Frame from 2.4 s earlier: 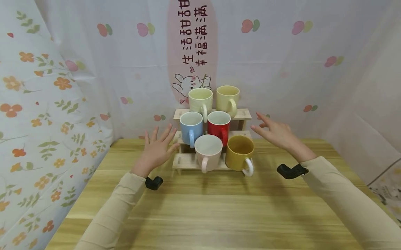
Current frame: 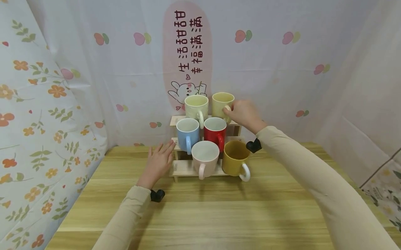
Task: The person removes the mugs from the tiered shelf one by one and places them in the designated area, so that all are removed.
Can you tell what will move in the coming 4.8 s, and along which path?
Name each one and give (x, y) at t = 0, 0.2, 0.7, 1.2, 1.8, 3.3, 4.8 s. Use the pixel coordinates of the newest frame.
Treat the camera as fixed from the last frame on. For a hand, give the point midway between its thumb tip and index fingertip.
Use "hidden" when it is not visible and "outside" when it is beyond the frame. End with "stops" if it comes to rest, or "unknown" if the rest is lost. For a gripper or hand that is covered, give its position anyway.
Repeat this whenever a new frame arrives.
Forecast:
pale yellow mug: (222, 106) (223, 106) (224, 107) (236, 103) (260, 109) (249, 141) (247, 141)
right hand: (231, 114) (231, 113) (233, 109) (247, 104) (272, 112) (258, 145) (251, 150)

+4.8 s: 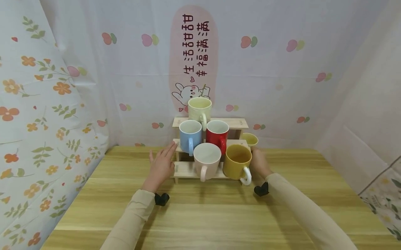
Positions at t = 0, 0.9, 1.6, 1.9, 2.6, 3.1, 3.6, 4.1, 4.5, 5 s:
pale green mug: (200, 110) (200, 110) (200, 110) (200, 110) (200, 110) (200, 110) (200, 110) (200, 110) (200, 110) (202, 102)
right hand: (252, 154) (260, 143) (249, 131) (243, 128) (230, 117) (217, 116) (209, 117) (205, 120) (205, 120) (211, 111)

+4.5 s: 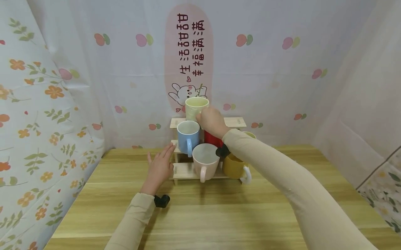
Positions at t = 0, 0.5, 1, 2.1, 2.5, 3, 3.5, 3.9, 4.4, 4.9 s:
pale green mug: (197, 110) (200, 102) (212, 97) (252, 106) (262, 111) (271, 124) (272, 136) (266, 145) stops
right hand: (203, 120) (208, 111) (222, 107) (261, 116) (272, 122) (281, 135) (282, 148) (277, 154) (274, 154) (273, 155)

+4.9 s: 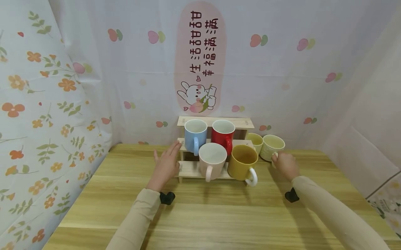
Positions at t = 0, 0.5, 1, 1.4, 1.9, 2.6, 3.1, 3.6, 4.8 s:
red mug: (222, 134) (222, 134) (222, 134) (222, 134) (222, 134) (222, 134) (223, 134) (223, 134) (243, 126)
right hand: (280, 160) (282, 158) (281, 154) (276, 151) (266, 149) (244, 145) (232, 145) (230, 144) (254, 135)

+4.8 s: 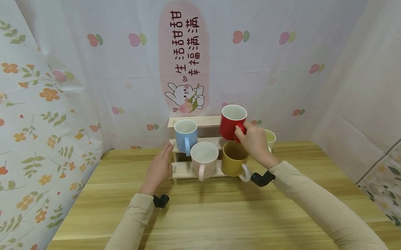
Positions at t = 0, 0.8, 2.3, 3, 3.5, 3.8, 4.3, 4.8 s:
red mug: (232, 123) (257, 125) (289, 150) (288, 151) (285, 144) (283, 142) stops
right hand: (243, 132) (269, 135) (301, 157) (296, 158) (292, 153) (291, 150) (290, 150) (286, 145)

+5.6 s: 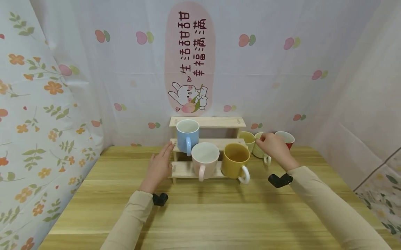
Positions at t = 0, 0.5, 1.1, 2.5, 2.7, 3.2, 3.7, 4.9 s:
light blue mug: (188, 135) (188, 135) (188, 135) (188, 135) (186, 135) (187, 132) (200, 121) (259, 126)
right hand: (264, 144) (242, 140) (218, 140) (191, 146) (190, 144) (193, 137) (208, 128) (268, 137)

